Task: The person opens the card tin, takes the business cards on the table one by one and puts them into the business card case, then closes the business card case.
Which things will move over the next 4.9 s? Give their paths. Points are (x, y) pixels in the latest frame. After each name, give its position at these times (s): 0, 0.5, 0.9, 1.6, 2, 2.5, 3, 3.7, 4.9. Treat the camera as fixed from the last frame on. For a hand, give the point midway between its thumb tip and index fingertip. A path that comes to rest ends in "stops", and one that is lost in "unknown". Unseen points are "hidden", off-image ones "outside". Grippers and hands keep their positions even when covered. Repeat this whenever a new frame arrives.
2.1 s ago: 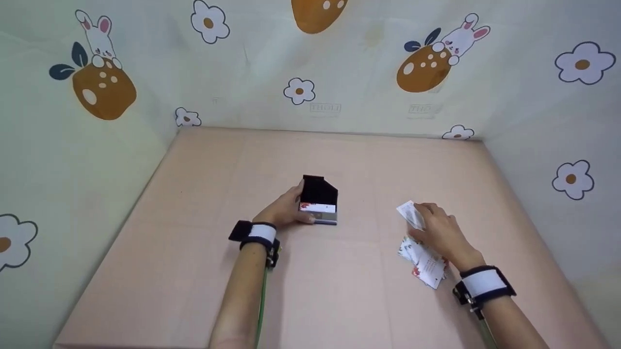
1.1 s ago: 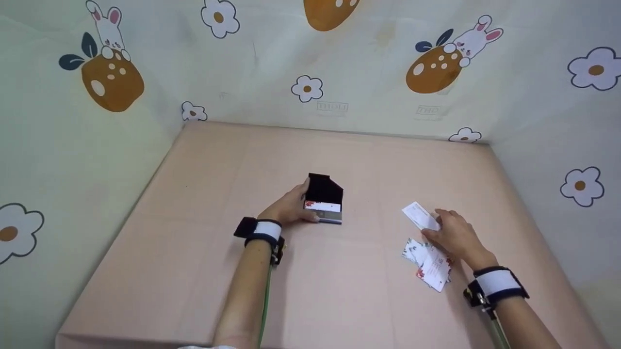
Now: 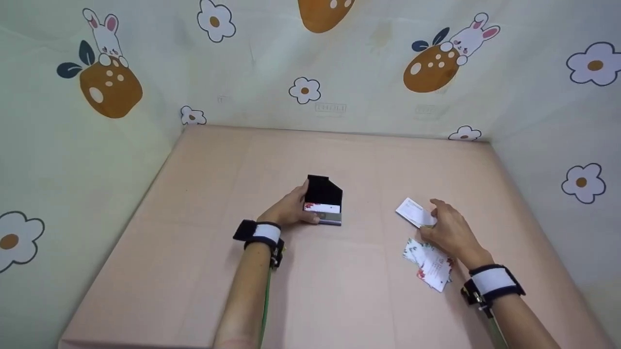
white business card: (414, 213) (401, 208) (386, 207) (365, 205) (355, 203) (339, 201) (328, 200) (321, 201) hidden
right hand: (424, 219) (409, 213) (394, 211) (371, 207) (361, 203) (345, 199) (335, 199) (329, 206) unknown

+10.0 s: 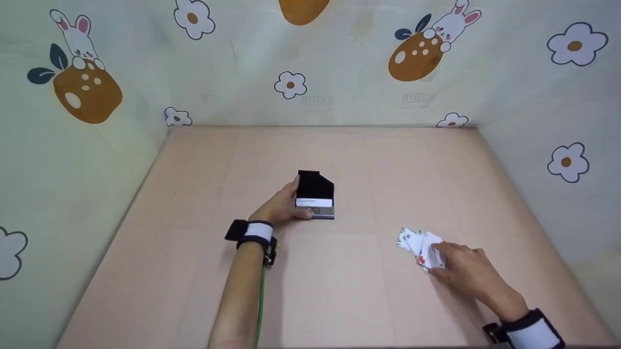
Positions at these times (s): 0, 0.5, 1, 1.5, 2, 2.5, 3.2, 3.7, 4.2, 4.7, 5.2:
business card with red flowers: (432, 252) (438, 252) (440, 251) (441, 248) (437, 246) (434, 232) (412, 206) (396, 202) (383, 198) (367, 192) (347, 192)
right hand: (429, 263) (440, 265) (439, 259) (448, 259) (443, 261) (439, 246) (416, 217) (401, 212) (390, 205) (375, 199) (356, 197)

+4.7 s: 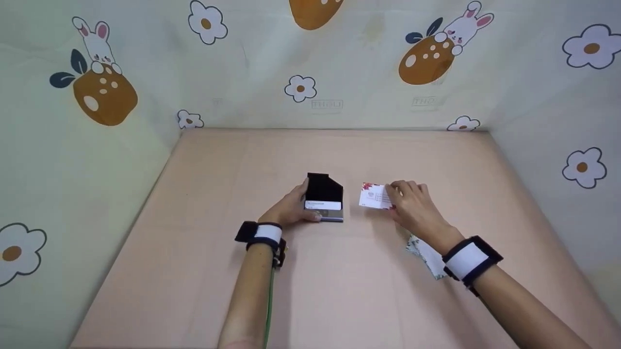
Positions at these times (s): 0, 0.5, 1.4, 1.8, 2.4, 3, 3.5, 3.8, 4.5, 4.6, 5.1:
business card with red flowers: (376, 196) (357, 195) (330, 193) (322, 193) (322, 196) (322, 199) (322, 201) stops
right hand: (384, 202) (365, 200) (338, 199) (332, 198) (332, 201) (330, 206) (328, 210) (328, 215) (333, 218) (336, 217) (364, 226)

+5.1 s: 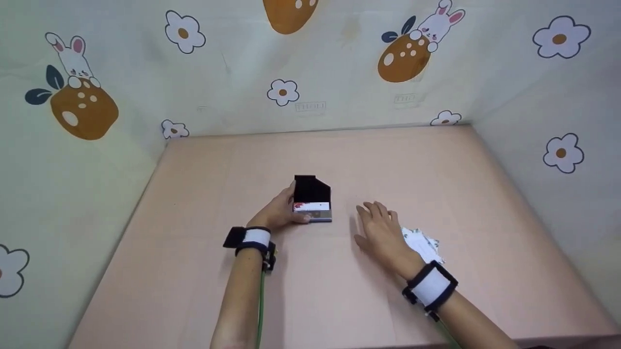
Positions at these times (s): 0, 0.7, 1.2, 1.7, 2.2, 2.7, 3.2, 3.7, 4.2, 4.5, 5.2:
business card with green leaf border: (424, 248) (424, 248) (424, 248) (422, 248) (423, 249) (420, 246) (418, 234) (401, 222) (381, 211) (364, 204) (330, 195)
right hand: (352, 224) (388, 239) (412, 248) (424, 254) (427, 254) (428, 253) (429, 238) (412, 227) (388, 215) (371, 208) (336, 198)

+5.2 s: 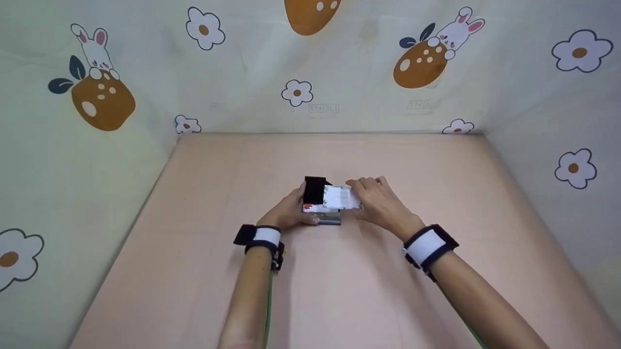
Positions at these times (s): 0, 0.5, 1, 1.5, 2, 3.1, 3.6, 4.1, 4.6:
business card with green leaf border: (342, 198) (328, 197) (322, 199) (320, 201) (320, 202) (319, 208) stops
right hand: (346, 201) (334, 199) (327, 200) (326, 205) (324, 207) (328, 221) (328, 220) (329, 222) (347, 233)

